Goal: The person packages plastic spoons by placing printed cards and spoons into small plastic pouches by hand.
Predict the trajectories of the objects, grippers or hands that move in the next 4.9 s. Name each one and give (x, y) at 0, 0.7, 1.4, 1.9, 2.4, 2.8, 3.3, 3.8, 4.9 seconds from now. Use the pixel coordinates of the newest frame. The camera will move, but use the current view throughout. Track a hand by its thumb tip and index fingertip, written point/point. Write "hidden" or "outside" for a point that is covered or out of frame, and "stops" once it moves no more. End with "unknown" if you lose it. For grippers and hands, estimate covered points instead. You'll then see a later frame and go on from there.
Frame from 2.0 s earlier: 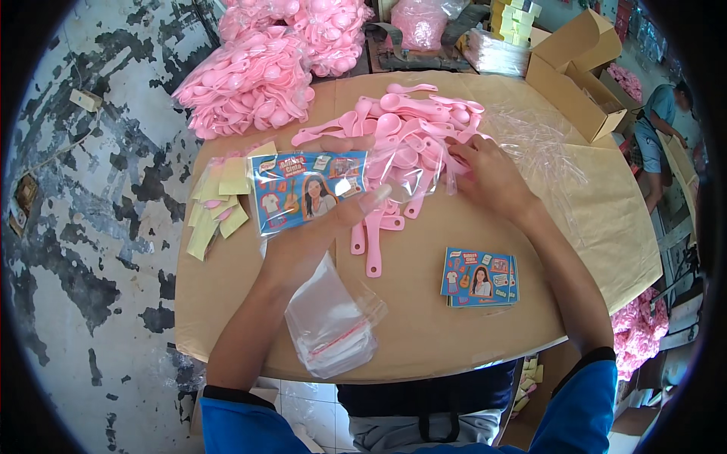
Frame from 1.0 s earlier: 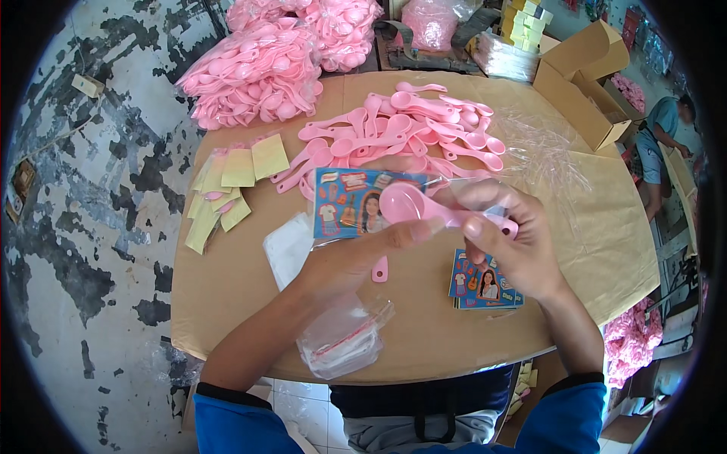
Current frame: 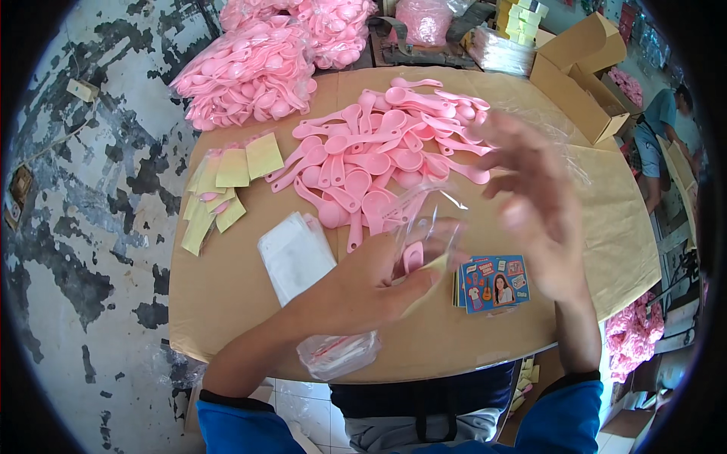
clear plastic pouch: (423, 259) (423, 281) (422, 264) (419, 251) (426, 223) (428, 236) (433, 264) (438, 260) (237, 195)
blue printed card with yellow back: (426, 284) (417, 311) (418, 294) (412, 280) (423, 255) (422, 261) (431, 275) (436, 271) (236, 201)
pink plastic spoon: (413, 261) (413, 272) (411, 248) (408, 234) (421, 209) (420, 206) (430, 221) (426, 220) hidden
thin clear adhesive backing strip: hidden (425, 216) (582, 207) hidden hidden hidden hidden hidden hidden
left hand: (437, 272)/(439, 209) (405, 226)/(421, 211) (398, 195)/(423, 199) (404, 191)/(427, 188) (408, 199)/(422, 195) (408, 195)/(424, 187) (403, 221)/(424, 215) (411, 232)/(401, 234) (253, 169)/(238, 145)
right hand: (497, 199)/(491, 131) (437, 228)/(436, 202) (598, 154)/(580, 163) (503, 168)/(485, 146) (440, 213)/(431, 195) (452, 206)/(438, 194) (478, 220)/(461, 220) (480, 211)/(467, 225) (353, 273)/(373, 272)

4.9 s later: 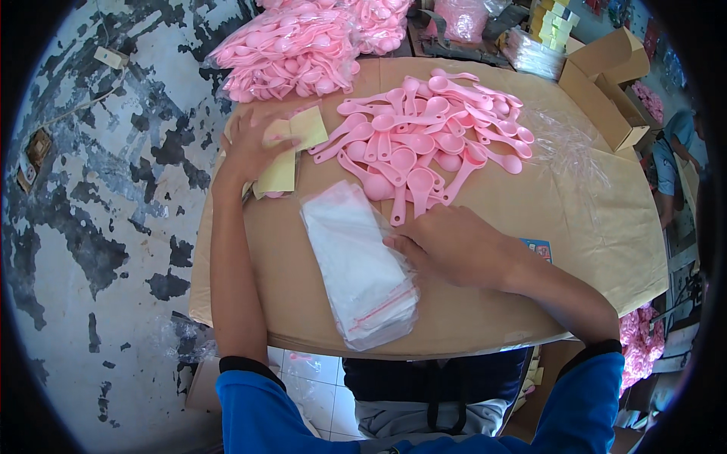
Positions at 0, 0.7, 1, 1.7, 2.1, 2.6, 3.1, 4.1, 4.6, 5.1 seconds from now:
clear plastic pouch: (276, 165) (289, 156) stops
blue printed card with yellow back: (275, 170) (289, 161) stops
clear plastic pouch: (359, 263) (428, 204) (425, 190) (384, 162) (401, 169) (451, 204) (402, 171) (412, 159) (536, 161) (456, 223)
blue printed card with yellow back: (536, 250) (536, 250) (524, 254) (473, 177) (461, 176) (471, 180) (404, 150) (395, 145) (507, 154) (491, 204)
pink plastic spoon: hidden (506, 154) (506, 154) (506, 154) (506, 154) (506, 154) (499, 158) (482, 169) (563, 170) (439, 237)
left hand: (295, 140)/(281, 117) (440, 165)/(452, 164) (449, 162)/(452, 154) (423, 146)/(430, 141) (434, 159)/(441, 160) (424, 156)/(441, 135) (443, 194)/(426, 136) (428, 154)/(405, 114) (424, 139)/(396, 107) (467, 248)/(468, 191)
right hand: (398, 244)/(415, 246) (481, 200)/(483, 210) (525, 249)/(528, 232) (487, 189)/(480, 187) (477, 199)/(464, 192) (472, 210)/(463, 203) (497, 167)/(491, 146) (533, 159)/(505, 170) (573, 154)/(571, 158) (541, 173)/(517, 166)

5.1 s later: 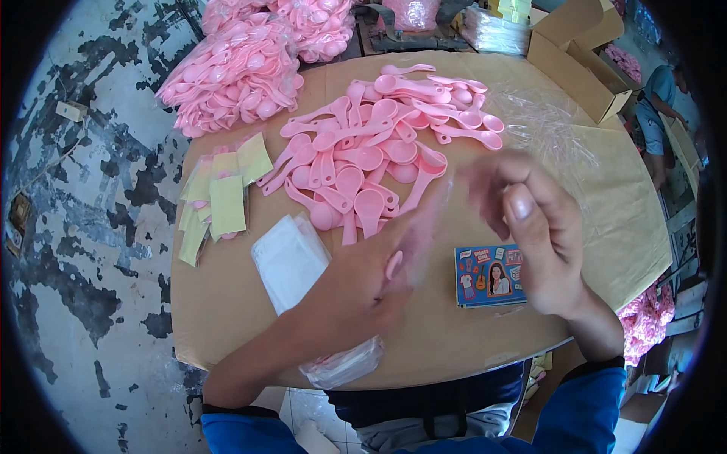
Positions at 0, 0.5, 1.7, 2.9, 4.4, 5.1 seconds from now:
clear plastic pouch: (415, 244) (412, 258) (421, 294) (411, 227) (414, 269) (353, 232)
blue printed card with yellow back: (430, 246) (416, 296) (418, 325) (411, 265) (413, 282) (355, 239)
pink plastic spoon: (393, 267) (405, 249) (415, 272) (419, 218) (424, 230) hidden
thin clear adhesive backing strip: hidden (407, 185) (481, 199) hidden hidden hidden
left hand: (423, 279)/(419, 211) (387, 223)/(405, 206) (404, 239)/(424, 223) (386, 204)/(389, 201) (383, 238)/(402, 234) (329, 198)/(308, 190)
right hand: (493, 197)/(463, 185) (448, 215)/(451, 198) (508, 180)/(515, 178) (488, 187)/(479, 167) (465, 228)/(444, 234) (447, 237)/(421, 238)

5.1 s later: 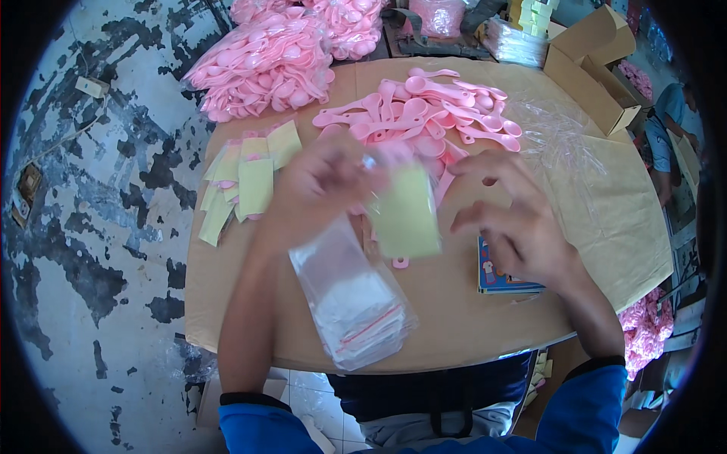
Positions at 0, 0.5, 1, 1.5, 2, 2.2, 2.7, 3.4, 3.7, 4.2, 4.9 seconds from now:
clear plastic pouch: (403, 204) (280, 179) (275, 175) (267, 171) stops
blue printed card with yellow back: (404, 211) (283, 184) (277, 180) (270, 174) stops
clear plastic pouch: hidden (348, 283) (424, 210) (404, 183) (347, 166) (346, 170) (420, 204) (409, 213) (355, 168) (372, 172) (396, 185)
blue printed card with yellow back: (505, 270) (505, 270) (505, 270) (514, 260) (465, 202) (452, 198) (427, 202) (371, 209) (329, 164) (338, 164) (361, 178)
pink plastic spoon: (451, 174) (451, 174) (451, 174) (451, 174) (451, 174) (451, 174) (451, 174) (451, 174) (457, 185) (468, 204) (461, 199)
left hand: (373, 178)/(354, 169) (288, 157)/(279, 129) (324, 134)/(325, 126) (416, 172)/(425, 169) (386, 158)/(394, 156) (399, 164)/(412, 152) (429, 193)/(432, 203) (423, 225)/(409, 172) (369, 150)/(352, 116) (382, 156)/(366, 118) (400, 176)/(386, 131)
right hand: (476, 221)/(455, 219) (388, 284)/(401, 272) (447, 209)/(440, 204) (510, 261)/(510, 232) (466, 197)/(457, 197) (459, 204)/(446, 199) (450, 220)/(442, 222) (464, 214)/(467, 225) (475, 193)/(460, 179) (473, 206)/(473, 191) (494, 205)/(469, 191)

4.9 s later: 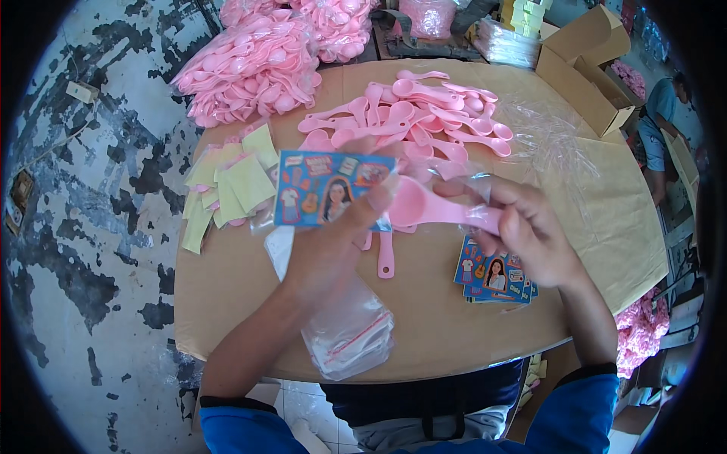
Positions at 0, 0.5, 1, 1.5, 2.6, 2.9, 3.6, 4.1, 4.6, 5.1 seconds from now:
clear plastic pouch: (375, 195) (493, 187) (444, 238) (442, 279) (426, 224) (423, 214) (425, 236) (426, 256) (427, 267) (313, 216)
blue printed card with yellow back: (335, 191) (462, 183) (444, 273) (438, 304) (427, 252) (425, 246) (416, 266) (425, 262) (426, 272) (308, 221)
pink plastic spoon: (443, 210) (515, 193) (444, 240) hidden (438, 204) (439, 201) (439, 226) (440, 213) (449, 230) (369, 251)
thin clear adhesive backing strip: hidden hidden hidden (445, 218) (572, 185) (526, 166) hidden hidden hidden hidden
left hand: (378, 186)/(365, 138) (359, 158)/(348, 131) (435, 283)/(442, 246) (418, 238)/(429, 218) (392, 184)/(411, 177) (388, 182)/(406, 175) (404, 197)/(421, 193) (403, 214)/(419, 201) (398, 237)/(402, 243) (287, 151)/(265, 139)
right hand: (478, 215)/(452, 199) (572, 176)/(569, 156) (492, 194)/(489, 146) (461, 215)/(460, 195) (593, 173)/(589, 171) (531, 152)/(518, 128) (446, 240)/(433, 220) (462, 217)/(443, 197) (481, 237)/(461, 244) (411, 247)/(406, 221)

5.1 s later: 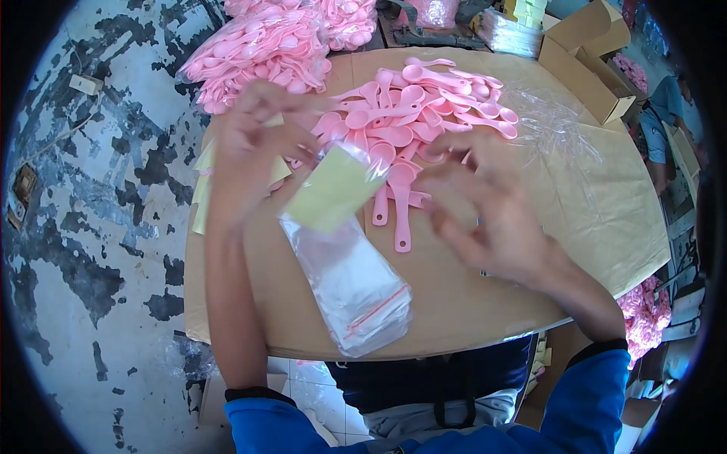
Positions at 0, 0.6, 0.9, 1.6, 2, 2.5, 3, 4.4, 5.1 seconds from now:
clear plastic pouch: (336, 186) (290, 233) (263, 186) (252, 165) (252, 165) (252, 165) (252, 165) (252, 165) hidden
blue printed card with yellow back: (332, 191) (287, 233) (261, 186) (253, 164) (253, 164) (253, 164) (253, 164) (253, 164) hidden
pink plastic spoon: (388, 225) (323, 244) hidden hidden hidden hidden hidden hidden hidden
clear plastic pouch: hidden hidden hidden (359, 263) (418, 182) (382, 173) (363, 164) (431, 198) (352, 143)
blue printed card with yellow back: (513, 242) (513, 242) (513, 242) (513, 242) (513, 242) (510, 245) (473, 188) (404, 190) (302, 143)
left hand: (309, 124)/(288, 112) (288, 220)/(282, 200) (252, 180)/(242, 176) (359, 303)/(378, 290) (370, 301)/(380, 289) (413, 165)/(416, 152) (397, 151)/(394, 135) (429, 201)/(420, 153) (372, 150)/(355, 107)
right hand: (431, 215)/(426, 190) (388, 264)/(408, 264) (400, 239)/(403, 237) (409, 251)/(404, 244) (453, 200)/(439, 191) (510, 237)/(511, 216) (476, 178)/(464, 176) (445, 196)/(430, 189) (436, 207)/(427, 194)

